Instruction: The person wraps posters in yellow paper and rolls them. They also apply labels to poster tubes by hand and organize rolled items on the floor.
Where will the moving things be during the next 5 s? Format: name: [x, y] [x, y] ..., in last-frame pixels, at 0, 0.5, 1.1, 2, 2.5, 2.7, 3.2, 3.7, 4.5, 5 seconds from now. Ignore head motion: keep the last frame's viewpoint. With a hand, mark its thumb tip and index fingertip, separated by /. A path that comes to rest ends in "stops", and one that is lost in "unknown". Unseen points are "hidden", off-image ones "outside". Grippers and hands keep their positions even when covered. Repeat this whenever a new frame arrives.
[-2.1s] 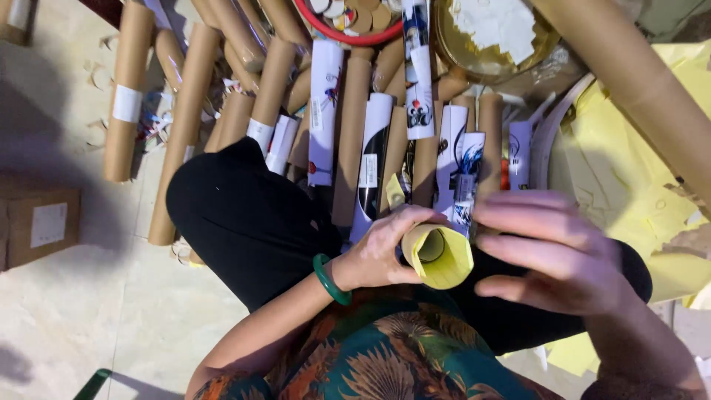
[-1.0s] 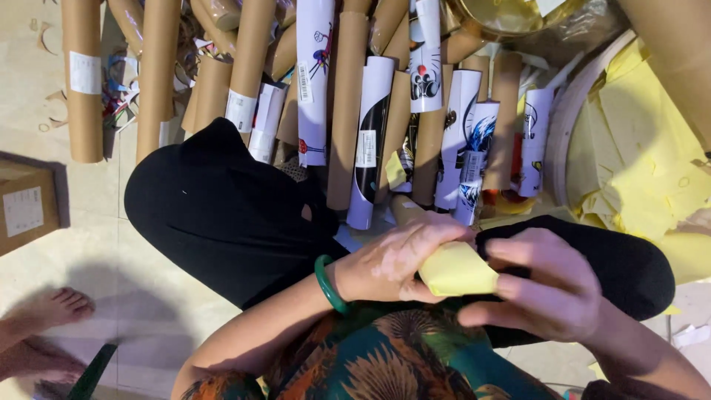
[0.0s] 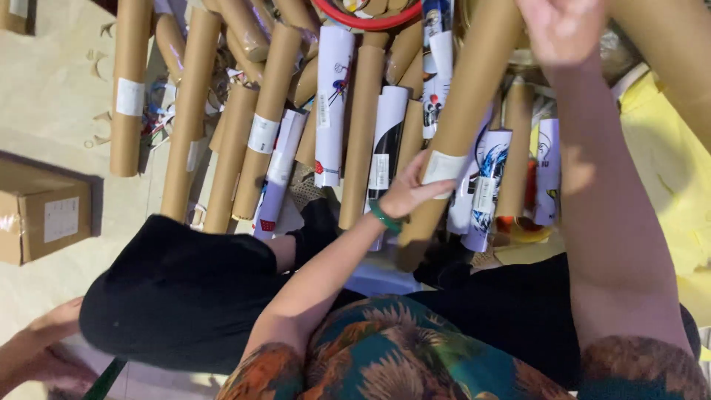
long cardboard tube with yellow-wrapped poster inside: [461, 117] [342, 47] [226, 103] stops
medium cardboard mailing tube: [361, 133] [361, 133] [361, 133] [396, 116] [391, 108] [398, 109] [383, 111] [374, 113] [314, 131] [314, 131]
rolled black and white poster with eyes: [384, 156] [384, 156] [384, 156] [384, 156] [384, 156] [384, 156] [399, 152] [411, 128] [388, 107] [338, 112]
short cardboard tube: [410, 139] [410, 139] [410, 139] [410, 139] [425, 150] [432, 145] [438, 152] hidden hidden [368, 188]
white shipping label: [379, 171] [379, 171] [379, 171] [379, 171] [379, 171] [379, 171] [399, 150] [420, 128] [409, 111] [369, 125]
left hand: [448, 188]/[442, 154] [352, 97]/[331, 54] [336, 117]/[325, 107] [390, 166]/[366, 145] [374, 160]/[366, 139] [376, 165]/[373, 144] [372, 169]/[374, 145] [370, 161]/[380, 141] [402, 161]/[408, 157] [360, 160]/[387, 158]

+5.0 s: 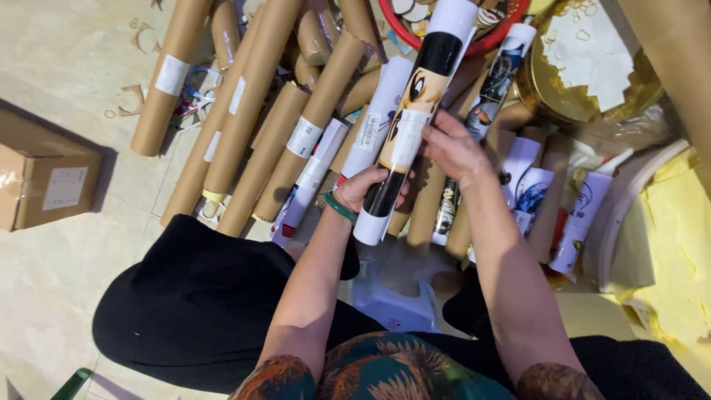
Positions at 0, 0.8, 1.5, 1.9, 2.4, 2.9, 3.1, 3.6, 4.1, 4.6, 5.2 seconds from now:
medium cardboard mailing tube: [408, 135] [408, 135] [408, 135] [408, 135] [408, 135] [408, 135] [408, 135] [408, 135] [407, 129] [435, 139] [415, 142]
rolled black and white poster with eyes: [413, 120] [345, 105] [345, 105] [345, 105] [345, 105] [345, 105] [345, 105] [345, 105] [345, 105] [345, 105] [369, 113]
white shipping label: [408, 138] [393, 126] [361, 106] [361, 108] [399, 131] [359, 114] [377, 135] [407, 155] [414, 155] [427, 151] hidden
white label backing paper: hidden hidden hidden hidden hidden [567, 93] [563, 47] hidden hidden hidden hidden
left hand: [384, 170]/[409, 173] [383, 141]/[377, 121] [373, 114]/[351, 87] [374, 117]/[355, 90] [397, 135]/[396, 129] [334, 110]/[333, 117] [407, 145]/[404, 144] [407, 184]/[409, 162] [397, 181]/[388, 145] [407, 181]/[418, 154] [357, 147]/[342, 133]
right hand: [429, 121]/[419, 100] [395, 132]/[393, 121] [404, 134]/[400, 133] [401, 139]/[400, 138] [408, 135]/[408, 135] [502, 116]/[490, 118] [439, 137]/[411, 135] [442, 147]/[423, 147] [425, 156]/[425, 147] [424, 144]/[428, 129] [423, 146]/[439, 128]

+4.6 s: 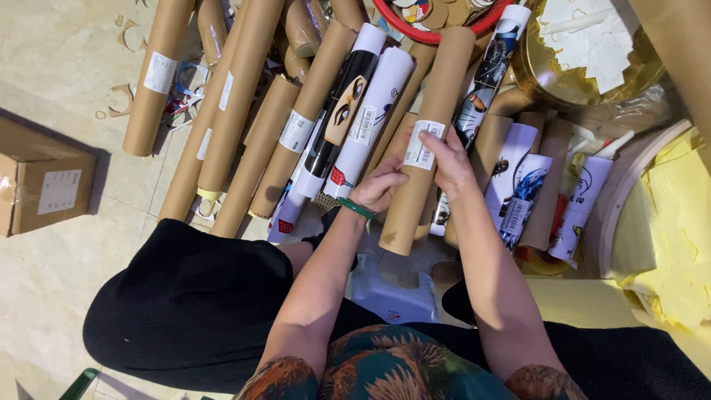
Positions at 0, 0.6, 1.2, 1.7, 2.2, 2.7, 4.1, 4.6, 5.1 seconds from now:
medium cardboard mailing tube: [428, 139] [410, 136] stops
rolled black and white poster with eyes: [340, 111] [355, 110] [396, 124] [409, 150] [319, 99] [307, 107] [248, 96] [231, 89] [177, 82]
white shipping label: [423, 144] hidden hidden hidden [404, 158] stops
left hand: [404, 176]/[415, 147] [352, 141]/[336, 126] [380, 120]/[403, 120] [407, 165]/[417, 162] [291, 68]/[324, 78] [267, 72]/[298, 78] [272, 92]/[271, 68] [249, 75]/[264, 75] [95, 8]/[119, 40]
right hand: [421, 137]/[424, 120] [420, 138]/[437, 118] [418, 102]/[419, 101] [458, 89]/[465, 82] [476, 121]/[472, 116] [386, 187]/[383, 171] [392, 201]/[383, 180] [650, 212]/[645, 231] [583, 256]/[558, 235]

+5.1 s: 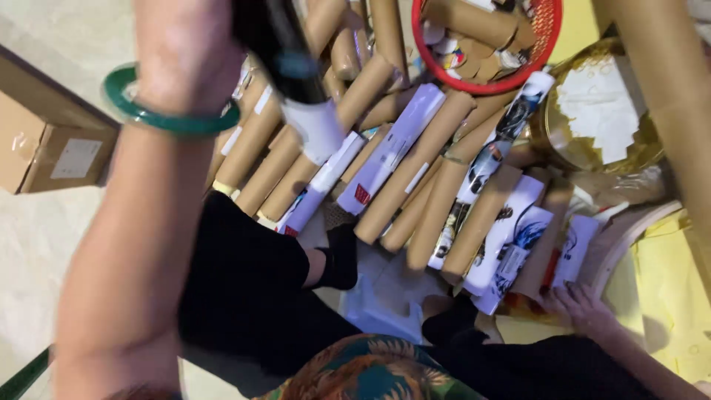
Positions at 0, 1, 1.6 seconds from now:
rolled black and white poster with eyes: [272, 39] [513, 196] [390, 96]
yellow paper sheet: [544, 331] [546, 282] [512, 137]
left hand: outside [517, 222]/[511, 209] [411, 99]/[411, 101]
right hand: [567, 313]/[546, 288] [607, 239]/[604, 235] [581, 209]/[575, 199]

